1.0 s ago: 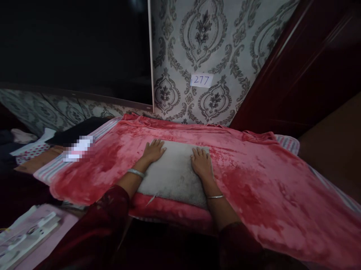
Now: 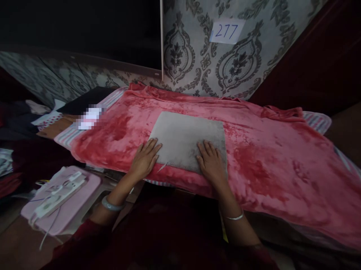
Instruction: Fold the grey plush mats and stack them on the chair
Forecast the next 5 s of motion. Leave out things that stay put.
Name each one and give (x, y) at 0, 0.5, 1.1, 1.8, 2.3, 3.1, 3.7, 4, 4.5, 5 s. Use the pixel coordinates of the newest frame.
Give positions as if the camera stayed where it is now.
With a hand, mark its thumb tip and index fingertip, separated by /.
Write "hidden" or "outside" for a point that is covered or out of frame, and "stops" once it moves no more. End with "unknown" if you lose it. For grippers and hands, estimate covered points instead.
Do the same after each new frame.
left hand: (157, 155)/(162, 145) (199, 158)/(204, 145) (171, 152)/(168, 138) (209, 137)/(208, 127) (173, 116)/(170, 111) (173, 118)/(172, 112) (197, 159)/(197, 144) (187, 157)/(185, 141) (155, 145)/(154, 135) (200, 127)/(201, 119)
right hand: (197, 155)/(197, 143) (213, 157)/(210, 146) (211, 160)/(209, 148) (220, 128)/(222, 120) unknown

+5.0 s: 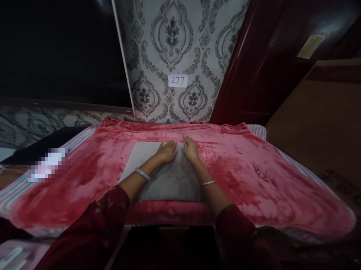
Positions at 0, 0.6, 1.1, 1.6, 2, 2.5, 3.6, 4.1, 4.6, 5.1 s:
left hand: (176, 153)/(175, 145) (155, 148)/(155, 143) (162, 157)/(158, 149) (179, 188)/(176, 172) (136, 180)/(135, 170) (178, 168)/(179, 156) (168, 151)/(166, 145) (145, 146)/(144, 143) (163, 185)/(166, 171) (136, 186)/(136, 173)
right hand: (185, 146)/(182, 138) (181, 150)/(180, 146) (185, 154)/(183, 147) (186, 173)/(183, 164) (189, 172)/(186, 162) (184, 160)/(182, 151) (177, 149)/(178, 145) (177, 149)/(179, 145) (175, 171)/(176, 160) (176, 181)/(177, 168)

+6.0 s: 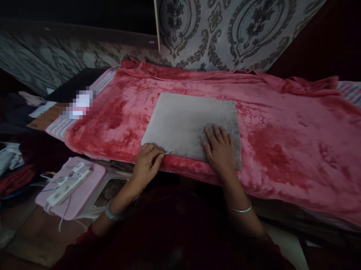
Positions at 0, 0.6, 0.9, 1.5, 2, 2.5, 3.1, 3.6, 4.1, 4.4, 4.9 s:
left hand: (163, 154)/(165, 157) (174, 154)/(178, 147) (180, 154)/(186, 141) (183, 147)/(193, 137) (220, 152)/(221, 136) (198, 146)/(197, 129) (206, 135)/(209, 121) (185, 115)/(185, 104) (188, 102)/(186, 96) (189, 103)/(186, 96) (166, 95)/(165, 92)
right hand: (204, 142)/(205, 128) (204, 142)/(205, 128) (204, 142)/(205, 129) (235, 153)/(232, 137) (226, 151)/(221, 137) (226, 150)/(221, 137) (214, 126)/(213, 113) (213, 127)/(214, 115) (210, 102)/(214, 97) (209, 107)/(213, 102) (215, 105)/(219, 100)

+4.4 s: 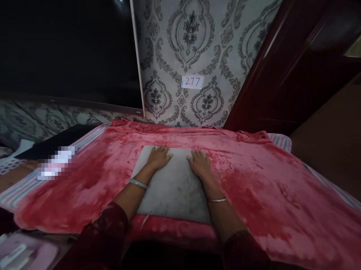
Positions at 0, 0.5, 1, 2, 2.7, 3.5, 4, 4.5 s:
left hand: (171, 155)/(169, 148) (152, 148)/(151, 145) (150, 146)/(148, 146) (151, 144)/(147, 146) (151, 144)/(149, 147) (148, 143)/(145, 147) (152, 146)/(149, 148) unknown
right hand: (189, 158)/(192, 152) (194, 156)/(197, 151) (201, 155)/(206, 149) (205, 151)/(203, 152) (206, 152)/(205, 151) (203, 153)/(203, 148) stops

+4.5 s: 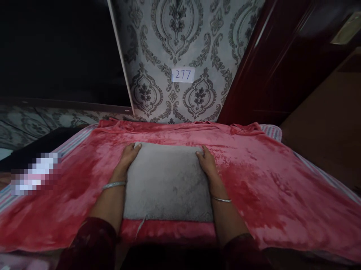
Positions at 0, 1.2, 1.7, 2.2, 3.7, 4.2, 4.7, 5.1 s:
right hand: (197, 152)/(200, 145) (186, 154)/(186, 147) (186, 156)/(186, 150) (198, 156)/(197, 146) (186, 155)/(187, 150) (189, 154)/(188, 148) (193, 185)/(191, 169) (193, 185)/(191, 170)

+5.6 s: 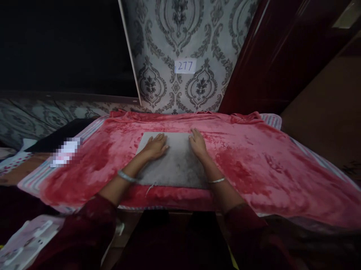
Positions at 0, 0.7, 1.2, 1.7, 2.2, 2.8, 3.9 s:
left hand: (166, 147)/(166, 138) (151, 137)/(150, 134) (166, 137)/(161, 130) (190, 144)/(189, 137) (153, 137)/(151, 132) (203, 184)/(206, 168) (165, 168)/(164, 155)
right hand: (189, 138)/(189, 130) (183, 142)/(185, 137) (199, 135)/(196, 128) (197, 142)/(193, 137) (197, 142)/(194, 136) (198, 143)/(194, 137) (203, 154)/(200, 146)

